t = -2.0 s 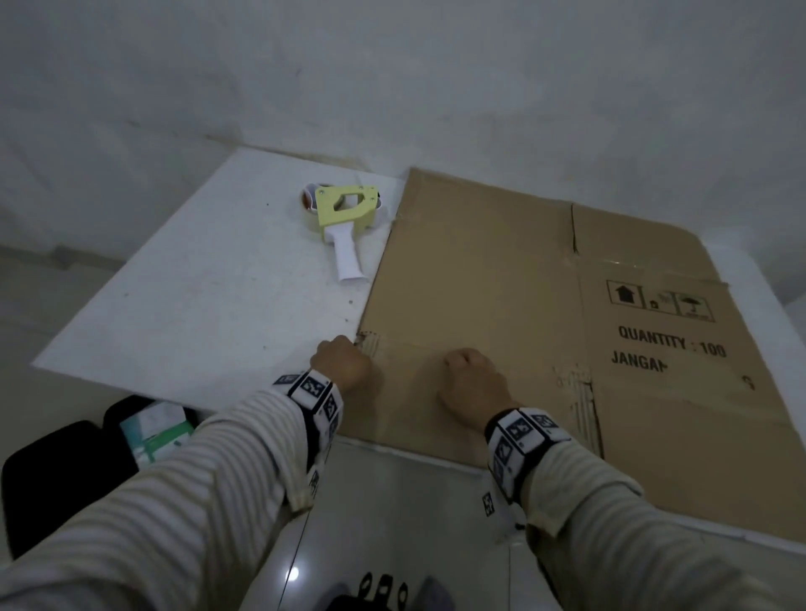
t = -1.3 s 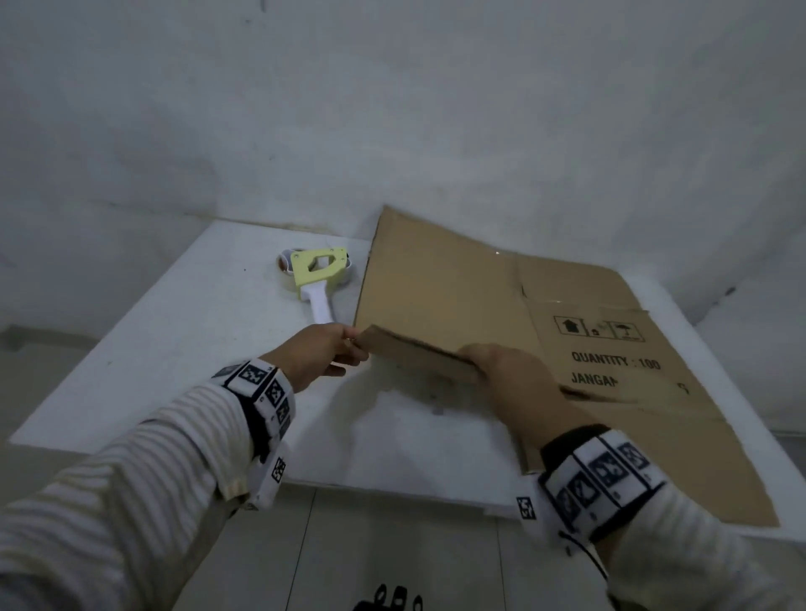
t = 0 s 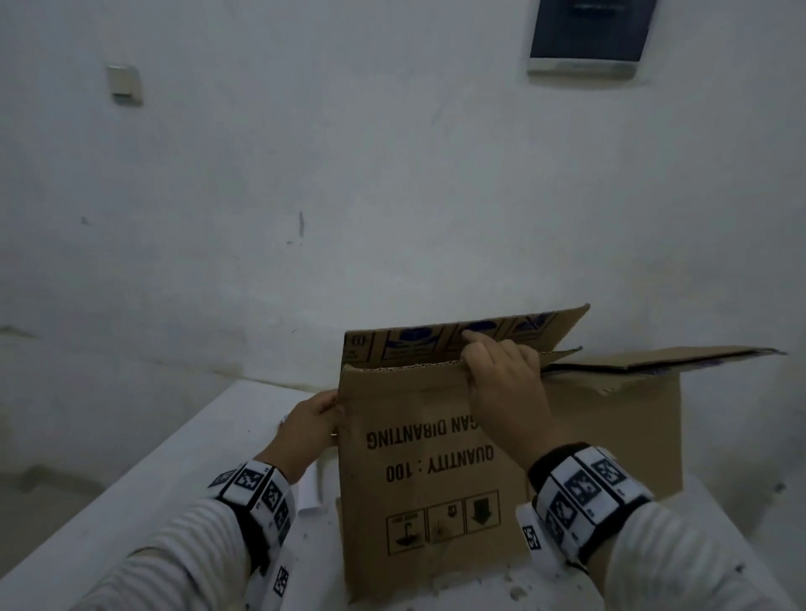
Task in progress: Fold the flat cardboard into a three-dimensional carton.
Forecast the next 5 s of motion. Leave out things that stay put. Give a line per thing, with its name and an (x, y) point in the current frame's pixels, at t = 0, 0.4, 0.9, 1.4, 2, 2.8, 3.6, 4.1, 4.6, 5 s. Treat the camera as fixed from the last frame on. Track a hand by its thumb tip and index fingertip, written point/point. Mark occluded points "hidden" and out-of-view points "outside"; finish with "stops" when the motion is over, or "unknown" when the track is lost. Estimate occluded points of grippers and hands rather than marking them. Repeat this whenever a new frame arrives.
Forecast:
brown cardboard box: (510, 441) (519, 445) (517, 447) (500, 445) (492, 450) (504, 476) (524, 467) (516, 468) (520, 480) (528, 465)
left hand: (346, 406)/(365, 401) (355, 377)/(362, 400) (351, 384)/(349, 404) (343, 392)/(336, 401) (414, 401)/(407, 363) (446, 414)/(440, 393) (568, 428)/(548, 387) (570, 434)/(552, 408) (580, 438)/(572, 436) (593, 455)/(591, 459)
right hand: (479, 384)/(467, 374) (483, 393)/(475, 387) (487, 524)/(451, 465) (428, 439)/(434, 381) (429, 452)/(436, 397) (556, 455)/(552, 415) (627, 408)/(634, 374) (626, 392)/(619, 385) (653, 402)/(660, 421) (690, 409)/(715, 429)

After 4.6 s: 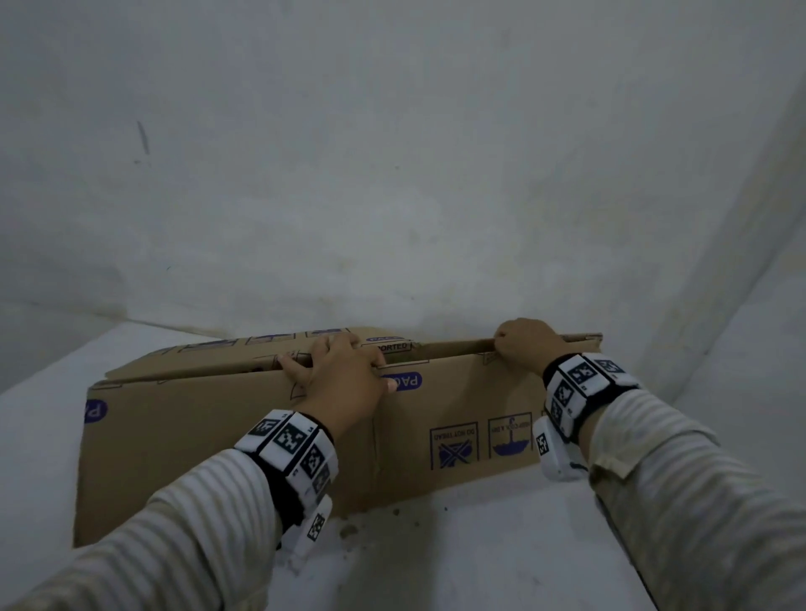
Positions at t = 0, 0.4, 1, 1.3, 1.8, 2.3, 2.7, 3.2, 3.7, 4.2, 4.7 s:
brown cardboard box: (353, 422) (356, 409) (335, 404) (317, 421) (304, 447) (318, 455) (314, 498) (312, 513) (303, 513) (261, 501) (259, 522)
left hand: (395, 378)/(384, 377) (393, 396)/(383, 401) (330, 414)/(321, 415) (269, 416)/(250, 420) (218, 421)/(209, 419) (243, 437)/(211, 426) (193, 461)/(150, 461) (172, 476)/(160, 448) (141, 487)/(135, 430) (86, 439)/(109, 428) (124, 426)/(154, 377)
right hand: (504, 339)/(509, 359) (536, 346)/(552, 368) (576, 392)/(584, 412) (565, 439)/(574, 466) (525, 469)/(532, 506) (537, 480)/(544, 511) (550, 492)/(551, 532) (500, 489)/(518, 486) (181, 478)/(192, 475) (145, 462)/(163, 471) (155, 477)/(205, 405)

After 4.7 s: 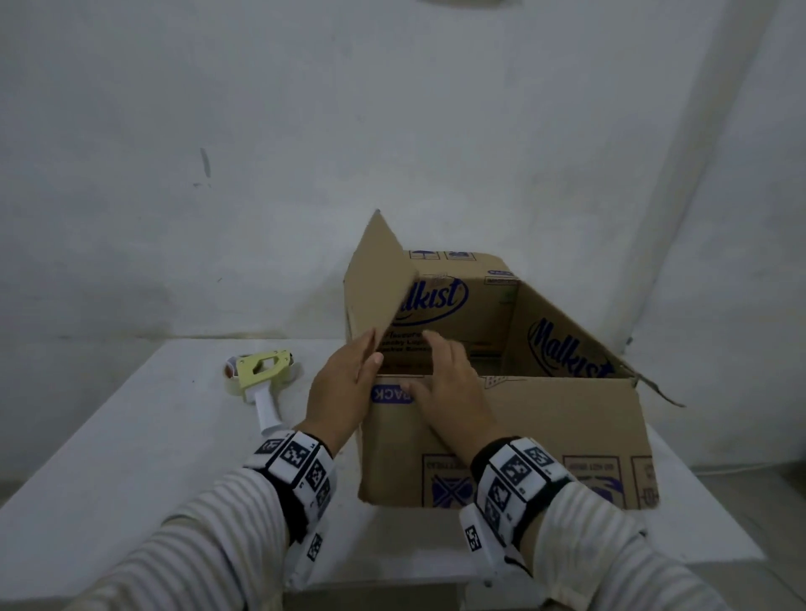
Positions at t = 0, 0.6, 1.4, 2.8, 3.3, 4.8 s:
brown cardboard box: (485, 384) (501, 384) (534, 389) (490, 399) (483, 400) (496, 367)
left hand: (376, 351)/(371, 323) (468, 368)/(436, 343) (527, 366)/(482, 343) (367, 445)/(383, 370) (372, 368)/(366, 382) (371, 349)/(363, 351)
right hand: (404, 378)/(419, 331) (486, 380)/(493, 362) (608, 387)/(629, 358) (468, 503)/(436, 435) (515, 344)/(489, 324) (499, 340)/(498, 335)

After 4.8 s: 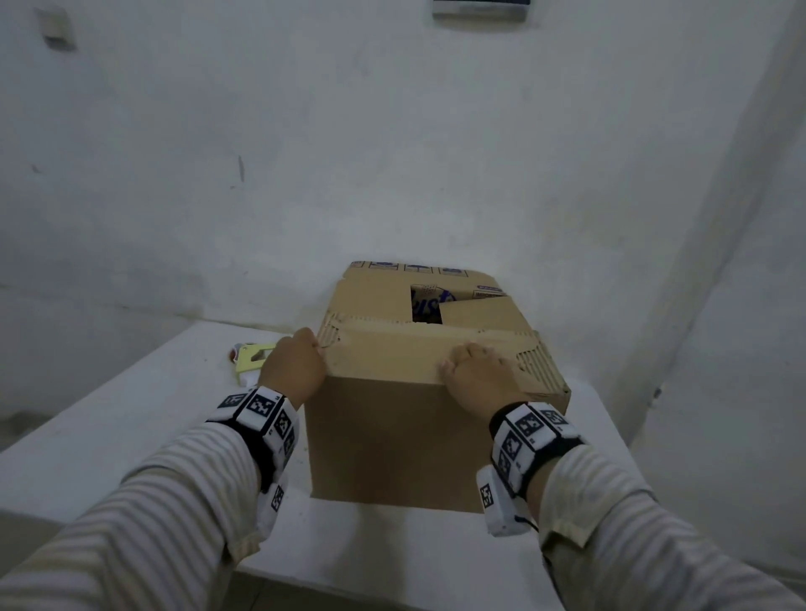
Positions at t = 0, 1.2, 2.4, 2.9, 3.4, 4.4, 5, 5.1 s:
brown cardboard box: (428, 384) (445, 399) (441, 415) stops
yellow and white tape dispenser: (252, 360) (252, 360) (252, 360) (252, 360) (238, 348) (237, 312) (260, 256) (267, 259)
left hand: (314, 347)/(311, 349) (348, 264)/(356, 268) (350, 309)/(348, 297) (254, 312)/(265, 304) (185, 352)/(191, 351) (204, 343)/(207, 370) (238, 277)/(263, 289) (249, 280)/(267, 283)
right hand: (446, 359)/(456, 355) (387, 318)/(391, 314) (384, 318)/(389, 309) (258, 280)/(271, 281) (221, 348)/(219, 352) (232, 326)/(237, 322) (276, 265)/(270, 265) (285, 269)/(280, 269)

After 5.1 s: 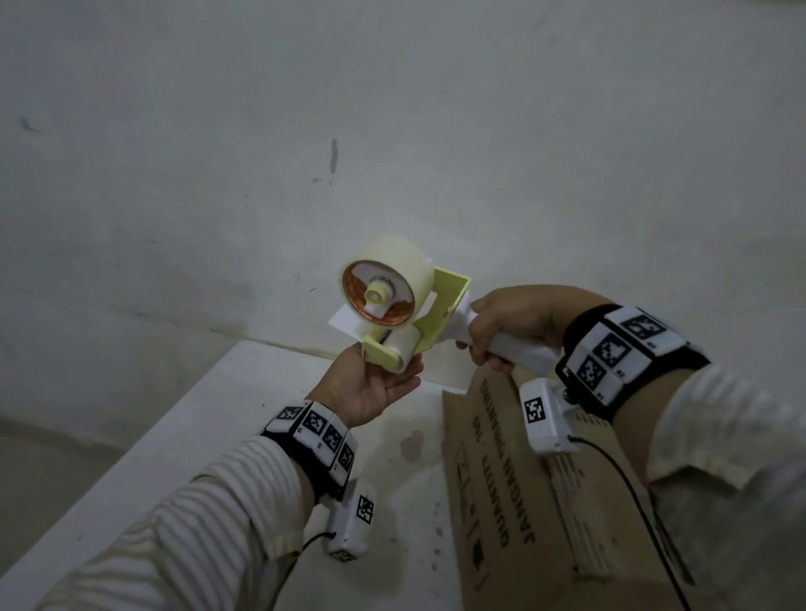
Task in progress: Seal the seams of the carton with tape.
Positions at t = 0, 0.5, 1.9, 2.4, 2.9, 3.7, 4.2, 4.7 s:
brown cardboard box: (567, 504) (567, 504) (567, 504) (567, 504) (567, 504) (549, 492) stops
yellow and white tape dispenser: (409, 309) (501, 304) (568, 350) (558, 358) (557, 359) (541, 356) (584, 365) (629, 375)
left hand: (382, 339)/(412, 346) (463, 364)/(482, 353) (500, 396)/(508, 403) (507, 411)/(522, 423) (505, 414)/(513, 415) (533, 426)/(527, 434) (527, 428)/(548, 444) (620, 449)/(576, 409)
right hand: (477, 348)/(472, 348) (621, 364)/(587, 363) (671, 395)/(647, 397) (652, 414)/(620, 405) (654, 418)/(622, 402) (660, 417)/(646, 396) unknown

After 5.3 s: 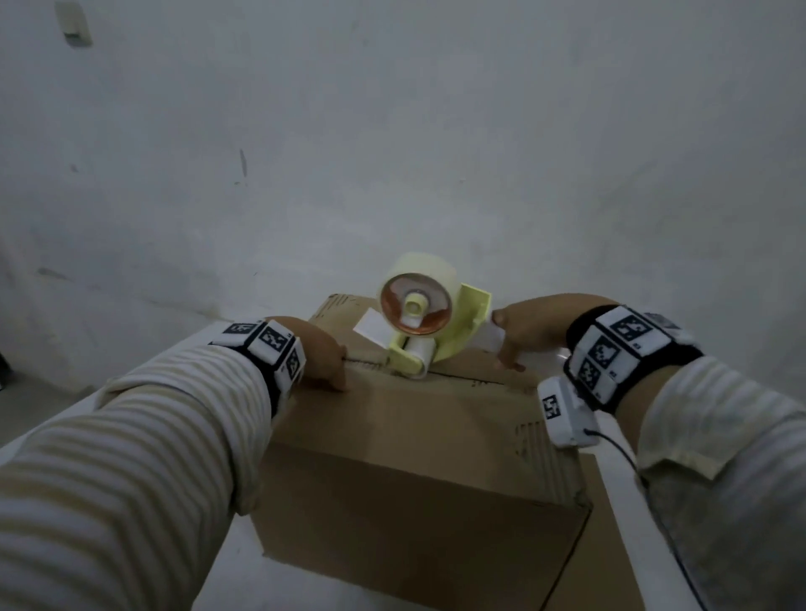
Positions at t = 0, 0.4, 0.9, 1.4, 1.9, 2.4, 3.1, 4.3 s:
brown cardboard box: (422, 454) (418, 464) (451, 463) (464, 462) (475, 473) (477, 481) (494, 492) (505, 502)
yellow and white tape dispenser: (428, 317) (466, 330) (467, 334) (528, 336) (544, 345) (569, 355) (634, 367) (661, 413)
left hand: (344, 381)/(340, 343) (368, 385)/(361, 359) (419, 400)/(398, 378) (409, 394)/(396, 358) (520, 430)/(481, 398) (560, 446)/(484, 391) (591, 450)/(549, 394) (581, 463)/(560, 393)
right hand: (494, 366)/(491, 340) (526, 374)/(523, 342) (527, 390)/(519, 360) (606, 390)/(598, 373) (620, 394)/(630, 379) (651, 408)/(655, 395) (719, 438)/(723, 430) (705, 514)/(718, 518)

